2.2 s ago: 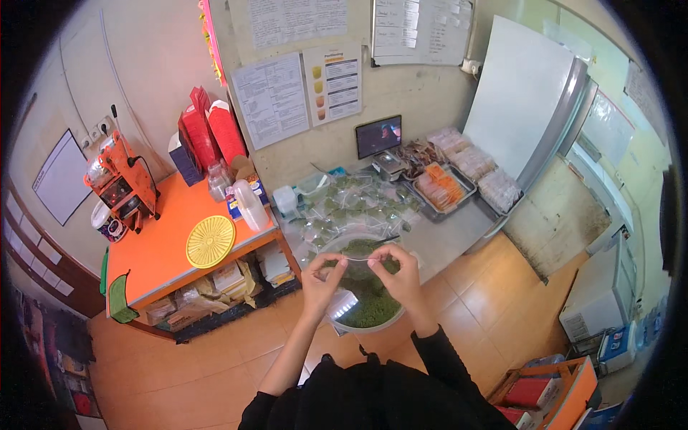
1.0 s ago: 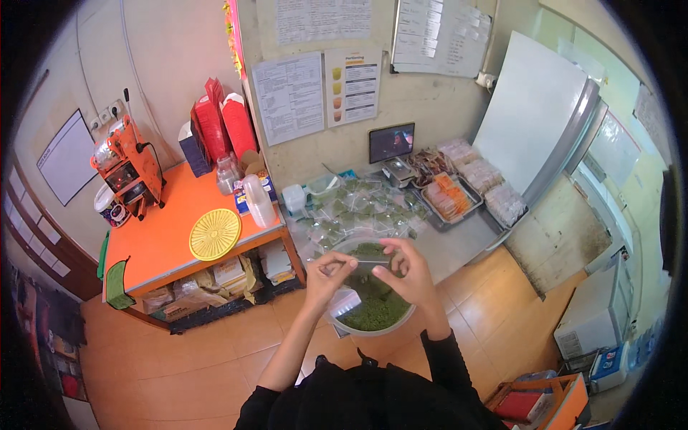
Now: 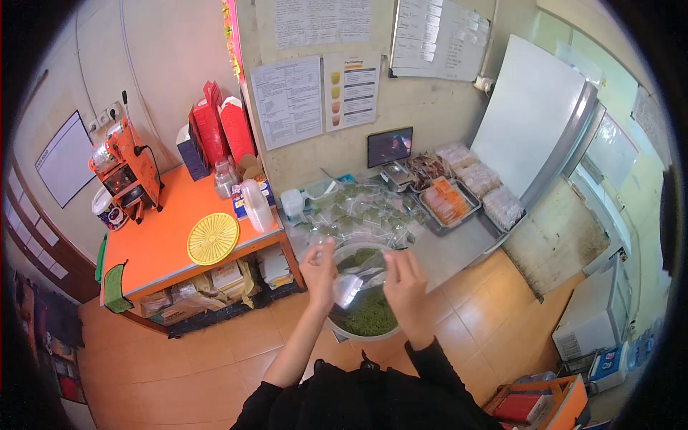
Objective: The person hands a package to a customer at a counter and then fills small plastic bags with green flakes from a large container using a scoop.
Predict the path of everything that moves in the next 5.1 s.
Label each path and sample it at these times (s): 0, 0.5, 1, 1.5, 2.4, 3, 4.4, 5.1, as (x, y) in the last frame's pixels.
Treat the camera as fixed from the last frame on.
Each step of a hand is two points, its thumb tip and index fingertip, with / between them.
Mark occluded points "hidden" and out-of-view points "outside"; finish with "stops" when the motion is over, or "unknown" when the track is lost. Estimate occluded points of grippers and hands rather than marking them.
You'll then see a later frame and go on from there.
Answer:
black spoon: (373, 274) hidden hidden hidden (385, 299) (388, 287) hidden hidden
bunch of empty clear plastic bags: (344, 290) (346, 297) (340, 313) (340, 310) (340, 304) (335, 304) (348, 312) (351, 311)
small clear zip bag: (367, 278) (370, 281) (379, 284) (376, 281) (342, 270) (342, 270) (370, 282) (369, 290)
left hand: (333, 241)/(336, 251) (363, 267)/(363, 267) (377, 284)/(373, 286) (375, 284)/(372, 270) (355, 268)/(346, 251) (352, 268)/(346, 253) (366, 273)/(359, 267) (365, 278)/(363, 276)
right hand: (389, 257)/(390, 257) (378, 282)/(381, 287) (378, 293)/(379, 291) (389, 274)/(391, 270) (398, 300)/(394, 292) (399, 279)/(399, 279) (380, 267)/(382, 264) (374, 280)/(378, 277)

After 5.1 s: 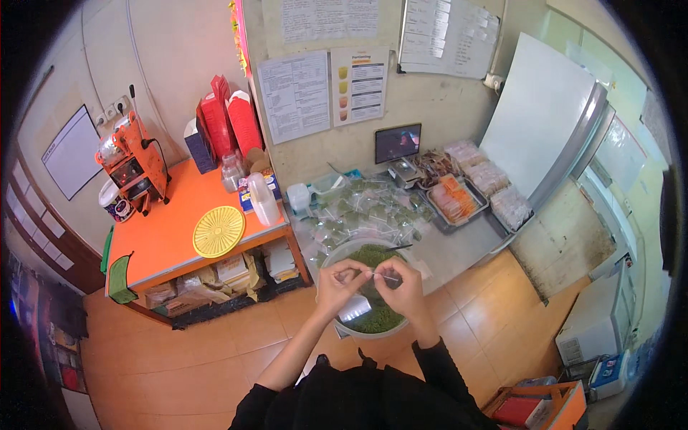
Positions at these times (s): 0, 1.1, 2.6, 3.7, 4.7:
small clear zip bag: (372, 286) (416, 227) hidden hidden hidden
small clear zip bag: hidden hidden (392, 280) (378, 278) (348, 271)
left hand: (369, 274)/(367, 272) (342, 249)/(342, 251) (383, 269)/(376, 266) (382, 291)/(375, 255) (362, 271)/(355, 254)
right hand: (378, 276)/(381, 273) (405, 220)/(417, 212) (389, 285)/(394, 284) (395, 273)/(397, 271) (391, 285)/(394, 282)

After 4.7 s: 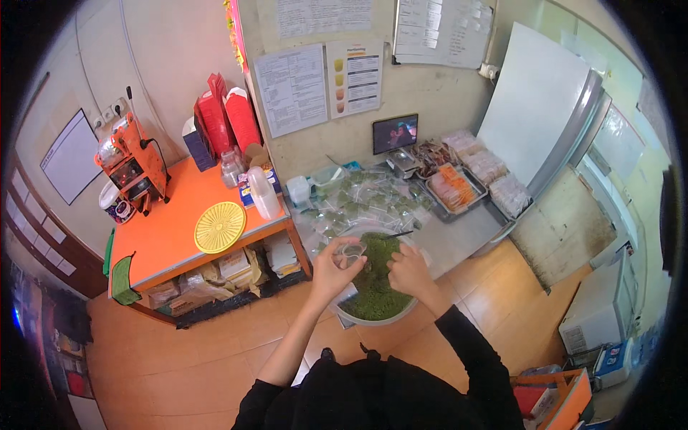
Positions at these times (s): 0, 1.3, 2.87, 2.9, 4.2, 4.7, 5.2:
black spoon: (387, 277) (398, 273) (399, 266) (398, 265) (394, 249) (395, 271) (398, 275)
bunch of empty clear plastic bags: (345, 292) (342, 289) hidden hidden (339, 285) (334, 280) (339, 285)
small clear zip bag: (349, 258) (370, 271) (347, 282) (349, 283) (366, 266) (361, 261) (372, 259)
left hand: (363, 258)/(355, 242) (365, 261)/(362, 251) (344, 278)/(348, 266) (343, 278)/(347, 268) (364, 259)/(362, 256) (355, 247)/(353, 246) (362, 243)/(360, 243)
right hand: (392, 272)/(395, 269) (409, 265)/(413, 264) (410, 263)/(414, 263) (409, 263)/(413, 263) (406, 249)/(407, 244) (398, 263)/(400, 253) (386, 252)/(387, 251)

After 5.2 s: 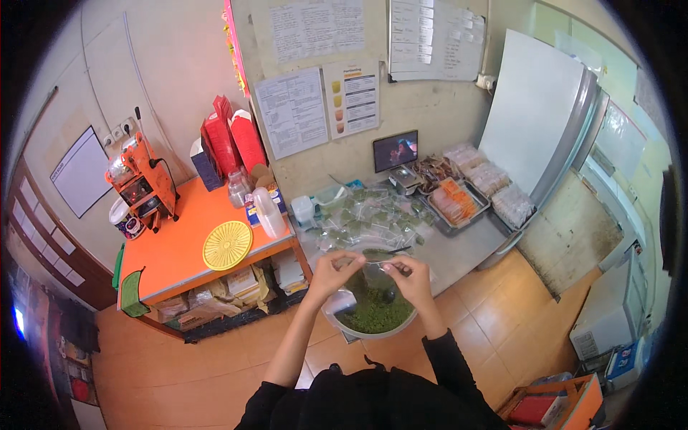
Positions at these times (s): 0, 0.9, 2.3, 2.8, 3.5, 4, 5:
bunch of empty clear plastic bags: (340, 301) (352, 301) (346, 287) (345, 276) hidden hidden hidden
small clear zip bag: (372, 275) (378, 281) (387, 209) hidden hidden hidden hidden
small clear zip bag: hidden hidden hidden (361, 274) (388, 268) (383, 276) (352, 266)
left hand: (362, 260)/(360, 260) (367, 268)/(365, 269) (339, 242)/(344, 242) (320, 235)/(326, 246) (383, 257)/(381, 258) (377, 275)/(369, 271) (367, 266)/(355, 249)
right hand: (385, 268)/(386, 267) (387, 267)/(389, 266) (391, 217)/(401, 202) (374, 257)/(375, 252) (391, 277)/(393, 276) (396, 269)/(400, 267) (417, 269)/(409, 263)

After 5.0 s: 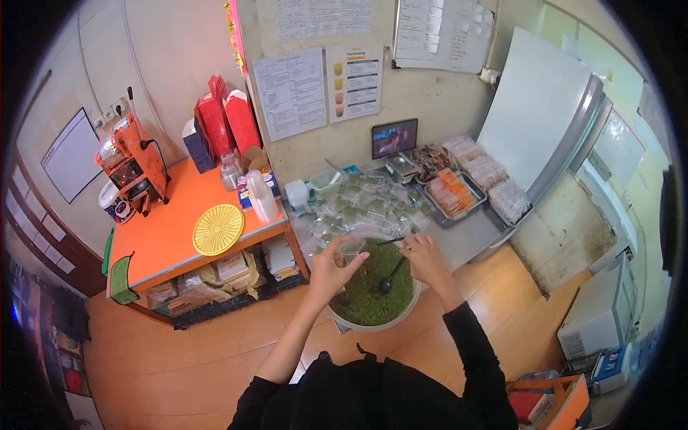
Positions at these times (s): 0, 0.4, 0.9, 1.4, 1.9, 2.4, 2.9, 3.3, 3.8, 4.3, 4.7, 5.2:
black spoon: (391, 276) (383, 283) (384, 283) (388, 271) (389, 252) (383, 286) hidden hidden hidden (387, 279) stops
bunch of empty clear plastic bags: hidden (336, 294) (337, 292) (328, 297) (332, 292) (337, 287) (347, 295) (347, 292) (349, 291) (346, 283) (341, 267) (345, 287)
small clear zip bag: (348, 255) (348, 256) (349, 255) (351, 261) (363, 270) (355, 254) (363, 262) (365, 271) (370, 273) (399, 199) hidden hidden
left hand: (364, 256)/(351, 238) (360, 257)/(350, 242) (361, 255)/(352, 244) (363, 267)/(349, 248) (376, 275)/(363, 253) (367, 251)/(354, 245) (353, 253)/(351, 252) (356, 259)/(355, 257) (365, 257)/(364, 257) (344, 232)/(345, 229) (308, 225)/(318, 236) (364, 245)/(366, 244)
right hand: (413, 260)/(405, 254) (399, 281)/(391, 274) (392, 274)/(392, 270) (409, 256)/(410, 257) (410, 245)/(411, 243) (390, 285)/(387, 272) (375, 252)/(377, 245) (374, 260)/(377, 257) (380, 261)/(384, 259) (401, 208)/(410, 199) (363, 259)/(370, 251) (380, 248)/(384, 254)

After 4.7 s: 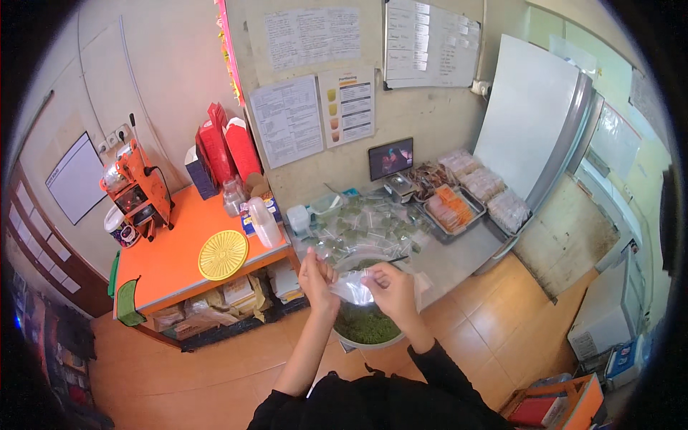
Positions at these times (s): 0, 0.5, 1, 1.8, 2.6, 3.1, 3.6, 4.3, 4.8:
black spoon: (388, 297) (388, 297) (388, 297) (388, 297) (390, 308) (395, 293) (386, 264) (386, 309) hidden
bunch of empty clear plastic bags: (342, 288) (347, 307) hidden hidden hidden hidden hidden (351, 317) (353, 315)
small clear zip bag: (360, 287) (370, 281) (390, 273) (373, 269) (345, 278) (356, 279) (365, 282) (372, 283) (363, 288)
left hand: (308, 249)/(319, 260) (364, 266)/(365, 265) (380, 279)/(375, 282) (367, 282)/(360, 264) (359, 281)/(345, 266) (370, 285)/(355, 265) (377, 286)/(363, 270) (362, 273)/(360, 270) (352, 275)/(351, 273)
right hand: (363, 279)/(369, 271) (379, 268)/(383, 274) (381, 285)/(383, 286) (397, 268)/(399, 265) (399, 305)/(403, 301) (411, 283)/(413, 283) (409, 273)/(410, 266) (383, 275)/(387, 267) (375, 277)/(379, 274)

